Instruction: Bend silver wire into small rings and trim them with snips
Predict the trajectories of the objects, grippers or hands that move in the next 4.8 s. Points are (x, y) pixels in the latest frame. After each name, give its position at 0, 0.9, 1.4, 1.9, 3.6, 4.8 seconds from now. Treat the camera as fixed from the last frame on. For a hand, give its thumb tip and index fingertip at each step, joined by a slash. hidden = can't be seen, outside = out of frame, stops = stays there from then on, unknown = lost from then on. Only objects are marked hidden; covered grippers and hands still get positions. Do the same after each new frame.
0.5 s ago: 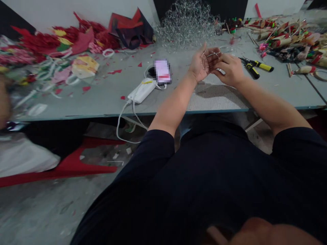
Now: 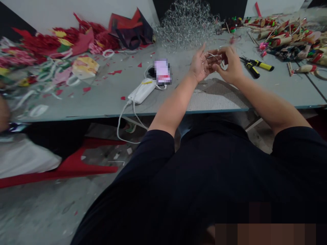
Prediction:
yellow and black pliers: (252, 65) (252, 65) (252, 65) (252, 65) (252, 65) (250, 43)
bent silver wire piece: (213, 59) (219, 59) (220, 56) (217, 60) (216, 80) (212, 84)
left hand: (202, 36)/(214, 53) (218, 63)/(217, 61) (216, 56)/(214, 58) (213, 61)/(210, 64) (186, 56)/(189, 59) (204, 64)/(198, 65)
right hand: (205, 68)/(210, 60) (213, 51)/(226, 63) (222, 47)/(229, 59) (221, 56)/(227, 62) (216, 76)/(222, 75) (249, 51)/(249, 40)

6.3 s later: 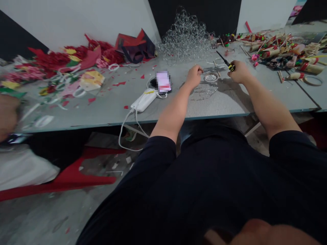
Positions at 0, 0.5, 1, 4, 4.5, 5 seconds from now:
yellow and black pliers: (230, 66) (224, 68) (219, 74) (220, 61) (218, 63) (220, 65)
thin silver wire length: (211, 69) (212, 48) (207, 64) (212, 76) (212, 68) (210, 66)
left hand: (207, 73)/(202, 73) (200, 52)/(206, 63) (207, 55)/(205, 69) (218, 79)/(212, 81) (214, 70)/(212, 70) (208, 67)/(210, 67)
right hand: (230, 75)/(229, 71) (220, 73)/(224, 71) (211, 78)/(223, 75) (206, 69)/(218, 63) (209, 74)/(216, 66) unknown

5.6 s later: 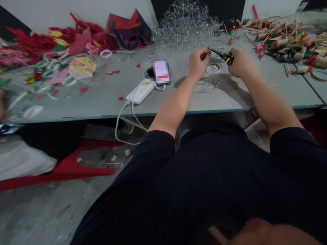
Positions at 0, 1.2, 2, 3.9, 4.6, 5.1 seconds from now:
yellow and black pliers: (226, 58) (231, 54) (232, 53) (227, 71) (231, 66) (232, 59)
thin silver wire length: (208, 52) (209, 64) (209, 65) (208, 53) (211, 55) (206, 65)
left hand: (216, 49)/(211, 58) (206, 66)/(208, 68) (204, 67)/(207, 67) unknown
right hand: (232, 66)/(229, 57) (230, 63)/(232, 60) (231, 64)/(232, 60) (221, 86)/(227, 84) (219, 77)/(229, 78) (229, 66)/(233, 68)

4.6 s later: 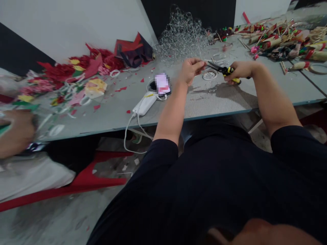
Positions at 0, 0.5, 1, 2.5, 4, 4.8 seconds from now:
yellow and black pliers: (226, 71) (226, 64) (225, 63) (217, 67) (222, 74) (236, 78)
thin silver wire length: (206, 63) (203, 73) (204, 71) (200, 58) (208, 63) (209, 67)
left hand: (209, 59)/(202, 67) (208, 72)/(199, 74) (205, 75)/(199, 75) (204, 49)/(199, 60) (213, 58)/(203, 66) (212, 69)/(204, 68)
right hand: (216, 81)/(226, 81) (225, 70)/(229, 72) (216, 67)/(223, 69) (216, 74)/(219, 72) (214, 88)/(227, 87) (227, 72)/(228, 69)

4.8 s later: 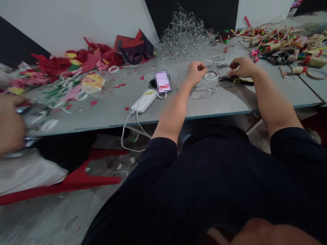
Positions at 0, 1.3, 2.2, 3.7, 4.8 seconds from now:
left hand: (214, 70)/(205, 69) (215, 64)/(205, 71) (213, 78)/(210, 78) stops
right hand: (228, 74)/(229, 71) (226, 64)/(229, 64) (209, 72)/(215, 73) (207, 70)/(211, 72) (206, 74)/(211, 74)

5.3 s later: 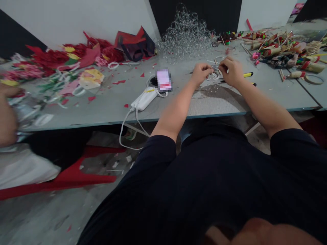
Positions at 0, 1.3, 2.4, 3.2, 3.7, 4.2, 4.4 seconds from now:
left hand: (213, 69)/(211, 72) (216, 62)/(213, 69) (217, 64)/(213, 73) (221, 62)/(212, 71) (213, 49)/(211, 63) (212, 48)/(210, 65) (213, 48)/(209, 66)
right hand: (209, 67)/(214, 69) (210, 65)/(222, 67) (209, 61)/(222, 70) (207, 68)/(220, 70) (208, 72)/(220, 70) (207, 71)/(217, 72) (207, 69)/(216, 72)

